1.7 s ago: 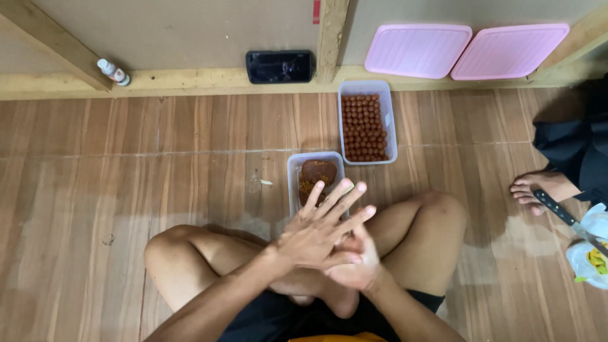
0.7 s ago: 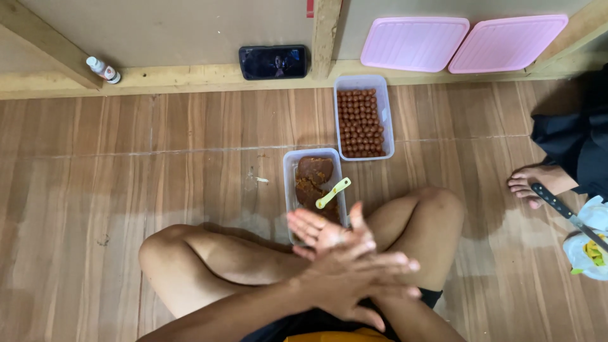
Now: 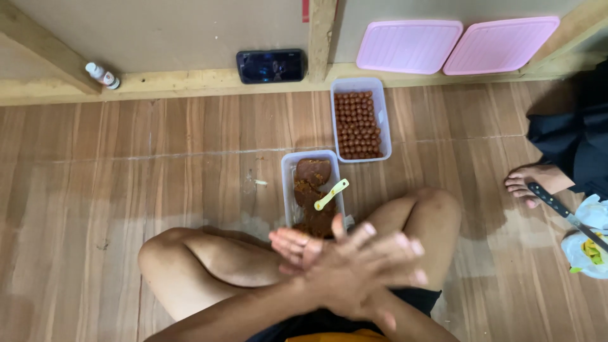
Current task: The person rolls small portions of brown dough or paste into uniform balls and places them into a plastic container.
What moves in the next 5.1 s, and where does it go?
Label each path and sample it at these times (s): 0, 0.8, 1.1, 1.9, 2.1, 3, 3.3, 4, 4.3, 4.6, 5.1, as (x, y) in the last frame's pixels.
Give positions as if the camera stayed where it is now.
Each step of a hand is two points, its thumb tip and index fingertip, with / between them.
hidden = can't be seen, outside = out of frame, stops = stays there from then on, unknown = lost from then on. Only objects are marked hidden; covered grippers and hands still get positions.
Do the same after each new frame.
small brown dough ball: hidden hidden hidden (395, 164) (402, 145) (367, 127) (368, 128) hidden hidden hidden hidden
left hand: (391, 331)/(425, 273) (386, 331)/(415, 275) (349, 259)/(352, 205) (179, 184)/(197, 169) (180, 188)/(206, 173) (192, 187)/(220, 173) (193, 186)/(220, 173) (193, 185)/(221, 173) (195, 185)/(223, 173) (192, 185)/(221, 172) (190, 187)/(220, 172)
right hand: (344, 218)/(279, 232) (343, 224)/(277, 235) (349, 220)/(295, 227) (388, 168)/(381, 158) (398, 148)/(391, 135) (368, 130)/(358, 117) (369, 130)/(361, 116) (366, 130)/(356, 118) (331, 182)/(322, 175) (340, 199)/(328, 192) (347, 203)/(330, 195)

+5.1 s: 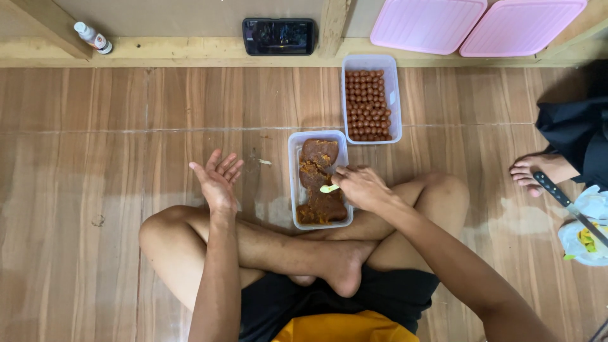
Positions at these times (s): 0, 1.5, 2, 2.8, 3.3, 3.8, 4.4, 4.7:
small pale green measuring spoon: (332, 188) (337, 184) (336, 189) (308, 201) (307, 217) (305, 218) (306, 223) (309, 227)
clear plastic container of brown dough: (320, 180) (320, 180) (320, 180) (320, 180) (313, 183) stops
right hand: (353, 188)/(335, 179) (353, 191)/(347, 184) (352, 189)/(347, 186) (325, 207)/(313, 197) (323, 222)/(312, 215) (327, 226)/(317, 217) (322, 225)/(315, 224) (325, 228)/(321, 227)

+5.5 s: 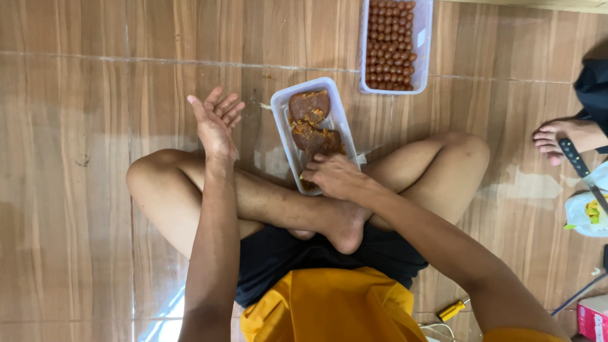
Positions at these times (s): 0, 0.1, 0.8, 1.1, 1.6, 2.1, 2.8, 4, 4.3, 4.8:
small pale green measuring spoon: (304, 177) (305, 178) (312, 189) (313, 185) (331, 149) (332, 145) (343, 153) (351, 147) (347, 142) (362, 144)
small brown dough ball: hidden hidden hidden (307, 189) (321, 147) (328, 142) (339, 152) (351, 147) (346, 142) (341, 148)
left hand: (188, 101)/(222, 89) (190, 101)/(222, 90) (192, 105)/(222, 95) (192, 106)/(223, 96) (194, 106)/(224, 96) (194, 106)/(225, 96) (194, 106)/(226, 97) (193, 104)/(225, 95) (195, 103)/(226, 95) (314, 143)/(316, 107)
right hand: (320, 182)/(308, 176) (318, 184)/(306, 179) (321, 187)/(317, 187) (319, 183)/(314, 182) (335, 155)/(331, 154) (340, 142)/(336, 157) (357, 137)/(353, 166) (357, 152)/(360, 165) (347, 145)/(352, 161) (347, 144)/(352, 142)

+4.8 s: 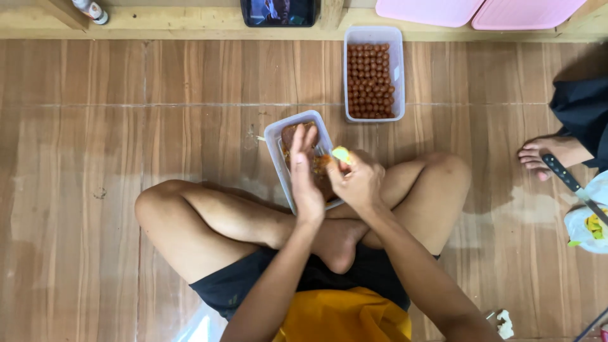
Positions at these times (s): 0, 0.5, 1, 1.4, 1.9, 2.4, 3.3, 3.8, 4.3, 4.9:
small pale green measuring spoon: (342, 155) (362, 172) (336, 173) (295, 163) (294, 171) (319, 166) (358, 160) stops
small brown dough ball: (325, 161) (320, 180) (308, 173) (304, 174) (307, 179) (287, 175) hidden hidden hidden hidden
left hand: (295, 154)/(299, 126) (289, 138)/(319, 117) (278, 138)/(306, 115) (272, 136)/(304, 113) (278, 139)/(303, 127) (254, 141)/(275, 126) (365, 157)/(333, 114) (383, 214)/(393, 160) (399, 237)/(416, 174) (388, 220)/(416, 163)
right hand: (330, 157)/(335, 155) (323, 187)/(349, 173) (337, 162)/(335, 181) (313, 171)/(310, 169) (319, 184)/(325, 185) (337, 176)/(333, 163) (366, 148)/(332, 124) (400, 135)/(336, 129) (415, 228)/(421, 159) (371, 160)/(305, 165)

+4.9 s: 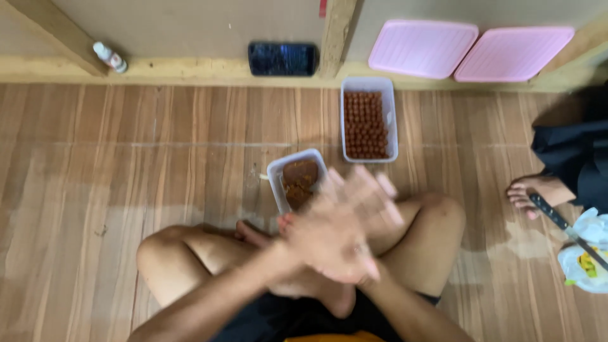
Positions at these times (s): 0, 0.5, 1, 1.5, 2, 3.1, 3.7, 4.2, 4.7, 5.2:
small brown dough ball: hidden hidden hidden hidden hidden hidden (343, 219) (399, 168) (398, 139) (382, 137)
left hand: (376, 267)/(399, 211) (381, 325)/(422, 286) (366, 242)/(377, 186) (405, 300)/(423, 256) (384, 326)/(422, 277) (397, 329)/(431, 277) (291, 179)/(281, 143) (166, 197)/(197, 169) (173, 195)/(208, 171) (177, 197)/(211, 176)
right hand: (359, 204)/(295, 208) (367, 197)/(298, 201) (367, 198)/(300, 200) (394, 273)/(363, 205) (371, 199)/(300, 198) (349, 213)/(277, 230) (361, 199)/(321, 191) (397, 156)/(388, 158) (397, 135)/(394, 130) (388, 141)/(374, 129)

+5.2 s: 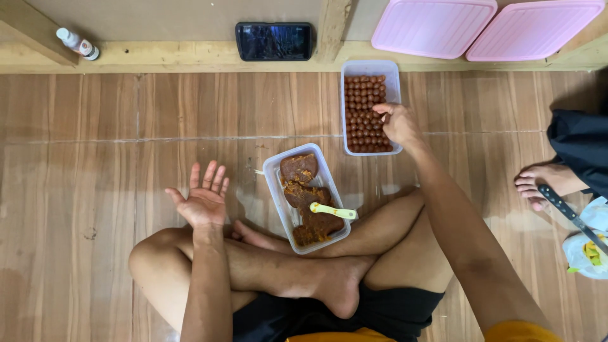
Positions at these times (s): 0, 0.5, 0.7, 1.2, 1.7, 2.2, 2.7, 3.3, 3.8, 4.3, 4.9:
small pale green measuring spoon: (333, 211) (333, 211) (333, 211) (306, 211) (299, 231) (309, 237) (318, 219) (329, 205) (320, 207) (323, 210) (327, 213)
scoop of brown dough: hidden hidden hidden hidden hidden hidden (312, 221) (320, 199) (320, 204) (323, 208) (325, 209)
left hand: (164, 189)/(199, 163) (166, 182)/(199, 158) (167, 181)/(203, 157) (163, 183)/(199, 158) (165, 184)/(200, 160) (166, 184)/(201, 162) (170, 183)/(204, 163) (175, 181)/(210, 164) stops
right hand: (390, 120)/(375, 106) (385, 121)/(373, 102) (340, 184)/(325, 176) (326, 213)/(319, 208) (319, 244)/(318, 233) (322, 231)/(324, 233) (333, 217)/(328, 219) (318, 208)/(324, 209) (323, 211)/(326, 216) (321, 208)/(329, 215) (331, 199)/(336, 222)

